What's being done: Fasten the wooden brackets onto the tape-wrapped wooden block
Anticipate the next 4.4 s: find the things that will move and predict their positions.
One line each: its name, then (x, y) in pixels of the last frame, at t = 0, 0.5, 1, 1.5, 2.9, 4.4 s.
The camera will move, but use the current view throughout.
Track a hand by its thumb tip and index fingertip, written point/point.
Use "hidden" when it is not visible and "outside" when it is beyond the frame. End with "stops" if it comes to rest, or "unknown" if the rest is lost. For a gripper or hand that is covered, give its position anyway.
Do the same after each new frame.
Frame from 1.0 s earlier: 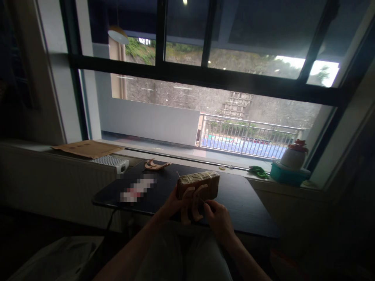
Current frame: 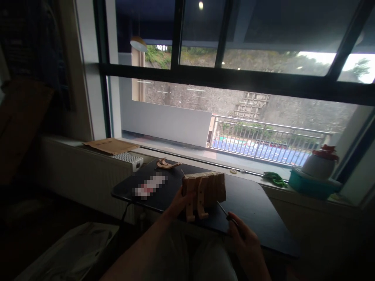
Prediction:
dark-handled screwdriver: (231, 219) (219, 223) (216, 225) (215, 225) (215, 227) (215, 228)
right hand: (230, 223)/(226, 216) (223, 233)/(219, 221) (218, 231)/(214, 220) (217, 232)/(213, 220) (216, 231)/(213, 220) (215, 232)/(214, 225)

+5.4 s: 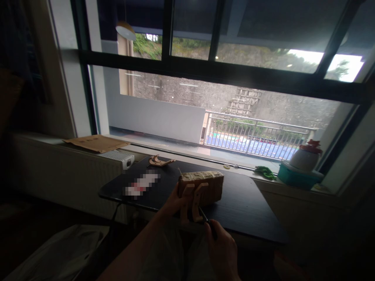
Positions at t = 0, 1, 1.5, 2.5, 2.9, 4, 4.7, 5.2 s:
left hand: (192, 196)/(188, 181) (198, 234)/(202, 217) (198, 232)/(200, 210) (191, 227)/(199, 209) stops
right hand: (208, 226)/(207, 222) (208, 227)/(206, 222) (209, 226)/(208, 218) (212, 225)/(209, 217) (211, 227)/(207, 218) (207, 224)/(203, 220) (205, 225)/(203, 216) (212, 229)/(209, 219)

